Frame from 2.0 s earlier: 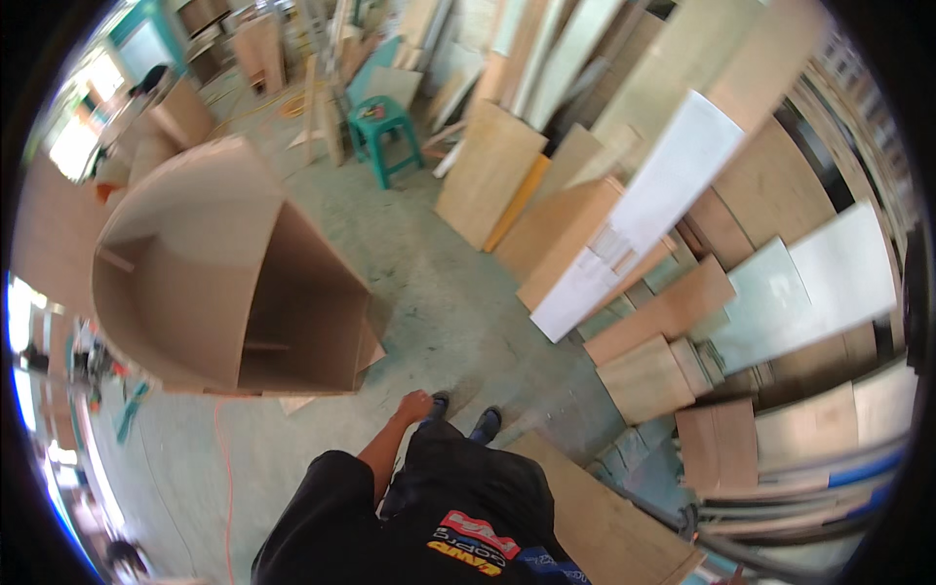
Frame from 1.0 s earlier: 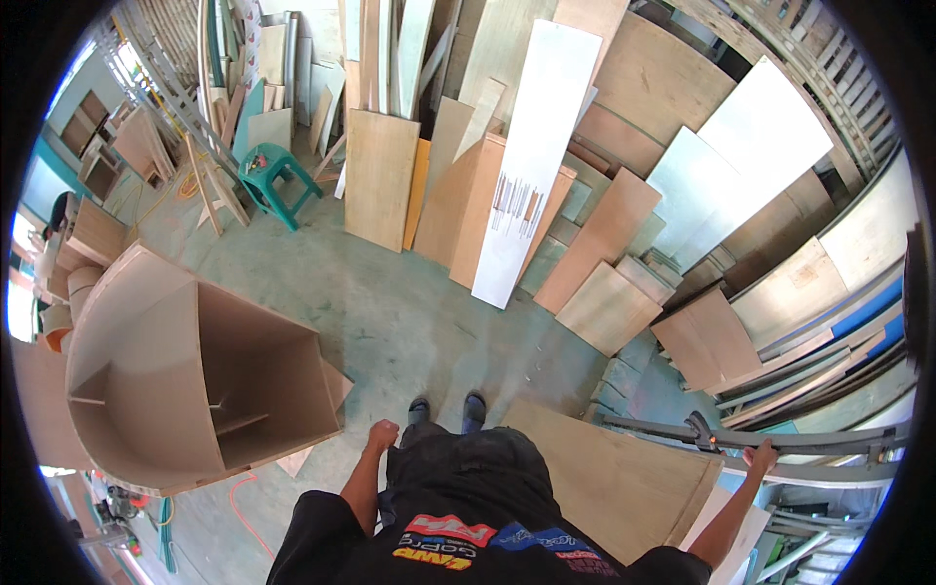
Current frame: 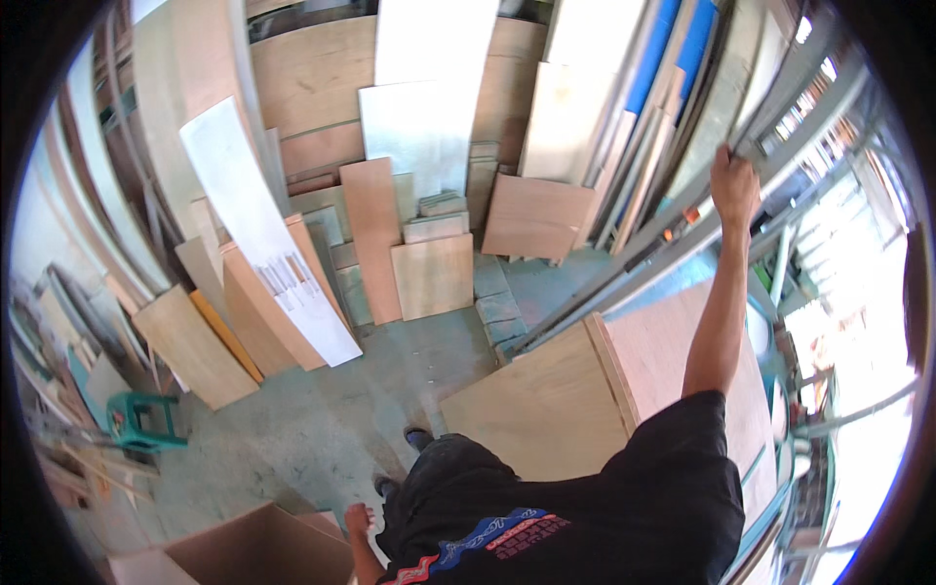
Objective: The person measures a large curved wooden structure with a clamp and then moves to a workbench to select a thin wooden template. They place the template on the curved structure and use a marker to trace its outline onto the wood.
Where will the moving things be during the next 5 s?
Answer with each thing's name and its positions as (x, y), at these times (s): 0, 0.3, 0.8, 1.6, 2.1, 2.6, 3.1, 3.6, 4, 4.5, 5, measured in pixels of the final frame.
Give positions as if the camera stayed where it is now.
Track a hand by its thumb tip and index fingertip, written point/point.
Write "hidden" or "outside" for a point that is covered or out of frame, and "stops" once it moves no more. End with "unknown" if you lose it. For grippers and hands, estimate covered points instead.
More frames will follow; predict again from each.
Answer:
long black bar clamp with orange pads: (731, 164) (775, 173) (242, 410) outside outside outside outside outside outside outside outside
left hand: (359, 503)/(365, 503) (381, 520)/(377, 515) (307, 495)/(306, 491) outside outside outside outside outside outside outside outside
right hand: (724, 142)/(727, 166) (771, 123)/(754, 153) (315, 247)/(337, 268) outside outside/(270, 583) outside outside outside outside outside outside

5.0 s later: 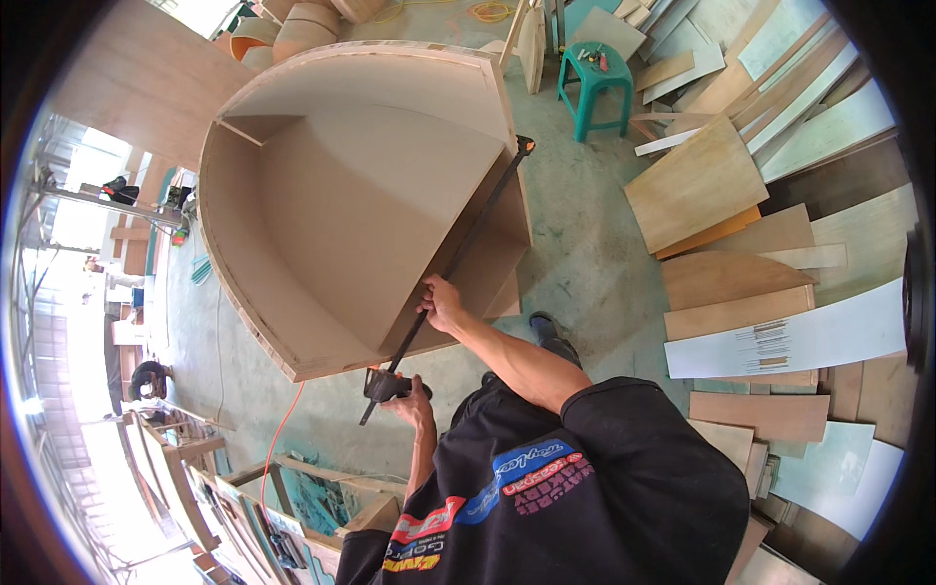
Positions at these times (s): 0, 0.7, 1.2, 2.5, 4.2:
long black bar clamp with orange pads: (443, 278) (444, 276) (454, 274) (458, 261) (439, 285)
left hand: (416, 375)/(386, 390) (418, 381)/(389, 383) (394, 395)/(381, 398) (410, 395)/(375, 406) (415, 361)/(382, 390)
right hand: (425, 277)/(427, 284) (426, 276)/(431, 283) (464, 248)/(450, 261) (491, 214)/(472, 235) (507, 163)/(500, 183)

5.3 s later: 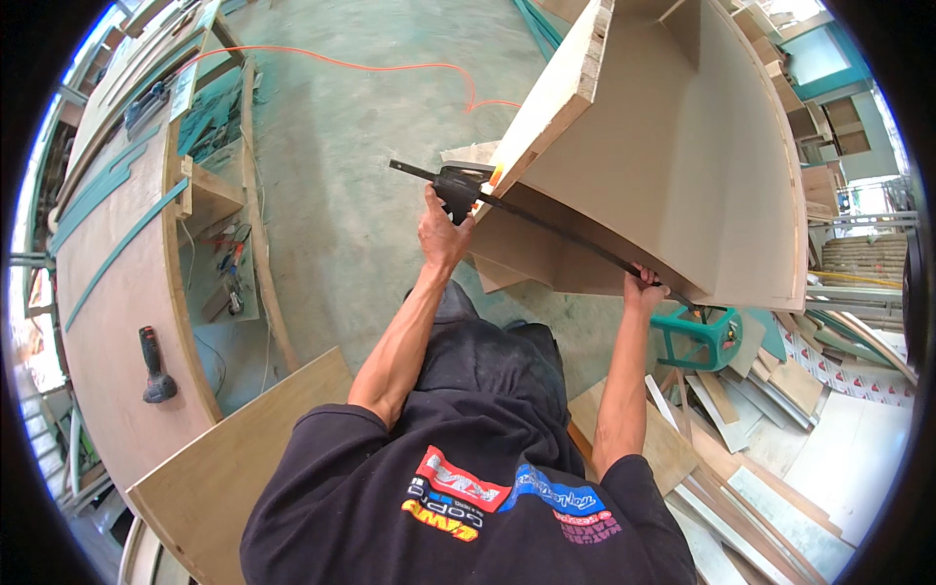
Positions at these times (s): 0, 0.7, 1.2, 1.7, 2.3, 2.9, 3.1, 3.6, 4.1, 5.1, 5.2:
long black bar clamp with orange pads: (563, 235) (564, 236) (568, 248) (545, 246) (570, 257) (567, 258) (559, 246) stops
left hand: (468, 215)/(428, 184) (467, 216)/(421, 186) (460, 219)/(440, 209) (427, 205)/(400, 198) (438, 156)/(438, 157) (442, 153)/(443, 157) (406, 87)/(439, 83) (554, 69)/(541, 33) (555, 66)/(545, 42) (533, 85)/(525, 85) (541, 88)/(535, 86)
right hand: (673, 289)/(655, 280) (671, 290)/(653, 279) (661, 290)/(643, 273) (699, 317)/(684, 310) (695, 293)/(683, 298) (686, 296)/(675, 298) (753, 301)/(742, 284) (789, 266)/(803, 246) (791, 266)/(804, 250) (785, 264)/(797, 247) (788, 268)/(794, 255)

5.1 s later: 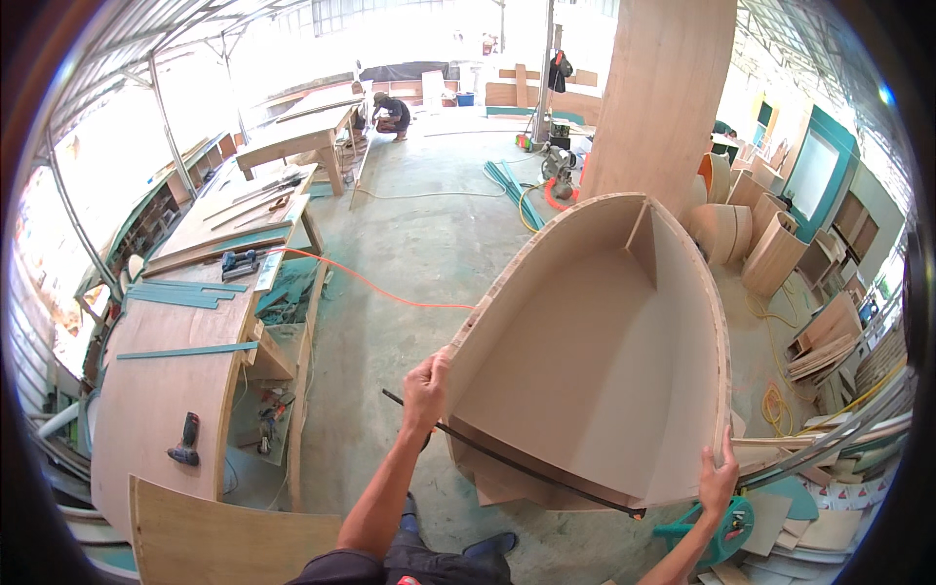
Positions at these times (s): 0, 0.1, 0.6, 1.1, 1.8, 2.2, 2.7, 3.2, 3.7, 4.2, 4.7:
left hand: (441, 357)/(447, 353) (443, 359)/(451, 355) (355, 472)/(360, 480) (304, 420)/(312, 426) (334, 263)/(343, 265) (383, 245)/(389, 247) (400, 204)/(405, 208) (410, 190)/(413, 192) (424, 173)/(427, 175) (416, 174)/(420, 175) (386, 160)/(391, 160)
right hand: (709, 448)/(729, 426) (718, 449)/(731, 433) (572, 437)/(574, 438) (317, 333)/(323, 347) (327, 269)/(339, 262) (373, 247)/(388, 246) (404, 193)/(404, 206) (419, 177)/(413, 193) (433, 160)/(425, 173) (423, 164)/(417, 172) (392, 154)/(389, 157)

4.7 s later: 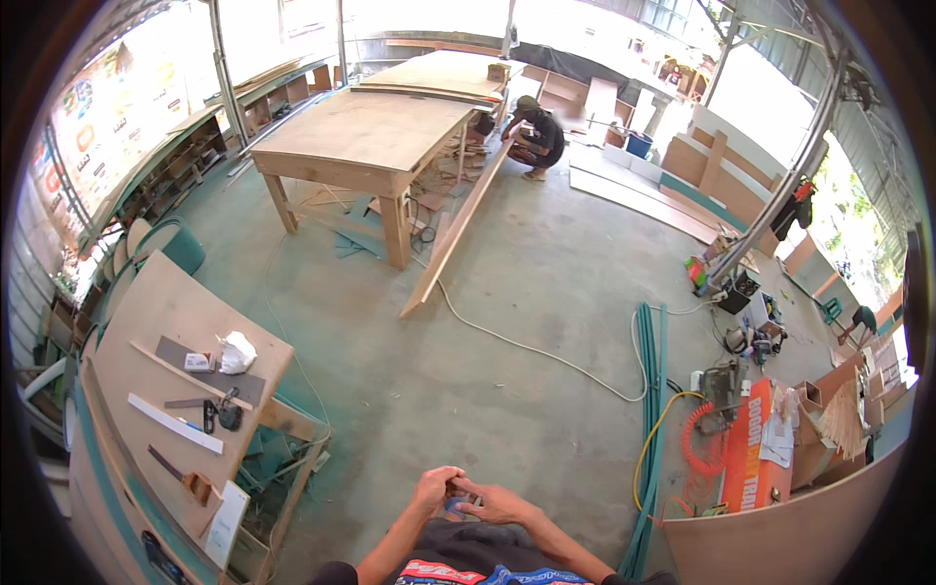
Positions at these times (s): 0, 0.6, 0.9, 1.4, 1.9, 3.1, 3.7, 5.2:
left hand: (448, 467)/(459, 474) (392, 340)/(400, 351) (356, 270)/(367, 277) (294, 229)/(303, 235) (234, 195)/(237, 202) (194, 146)/(194, 147) (190, 139)/(191, 139) (149, 167)/(151, 165)
right hand: (459, 505)/(454, 481) (410, 359)/(397, 344) (374, 278)/(358, 269) (306, 230)/(295, 226) (241, 197)/(235, 196) (192, 142)/(194, 144) (191, 130)/(190, 134) (151, 162)/(147, 162)

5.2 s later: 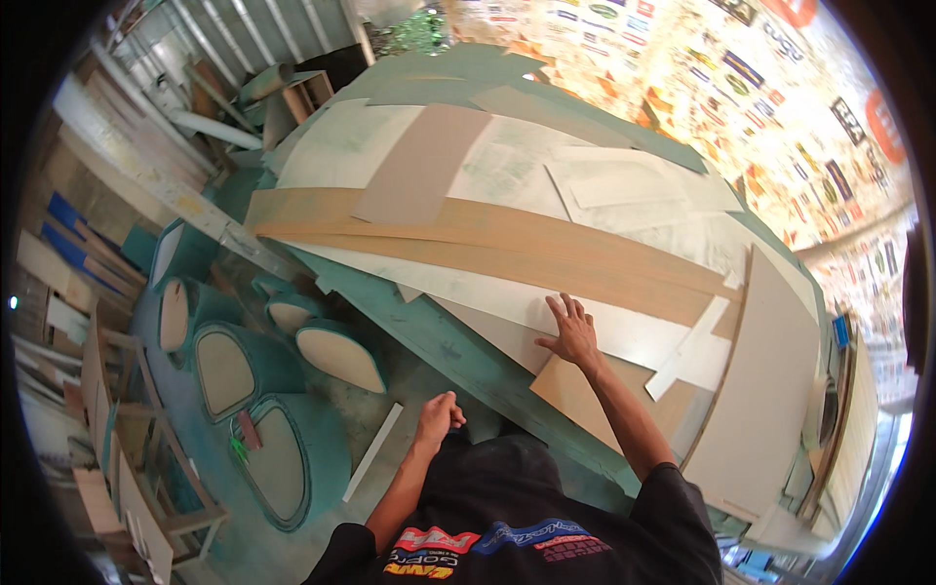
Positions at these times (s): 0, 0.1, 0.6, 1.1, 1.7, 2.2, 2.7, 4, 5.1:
long thin brown plywood strip: (490, 252) (490, 252) (490, 252) (490, 252) (490, 252) (441, 228) (441, 210) (409, 226) (478, 227)
left hand: (451, 394)/(456, 409) (451, 397)/(455, 414) (416, 407)/(422, 420) (413, 420)/(419, 431) (403, 413)/(412, 423) (399, 426)/(407, 433) (405, 432)/(413, 439) (454, 497)/(457, 503) (380, 537)/(382, 542)
right hand: (541, 339)/(554, 302) (541, 330)/(549, 298) (522, 327)/(529, 286) (500, 339)/(506, 291) (503, 334)/(496, 294) (517, 265)/(527, 230) (539, 217)/(549, 220) (537, 260)/(538, 234) (517, 289)/(513, 275)

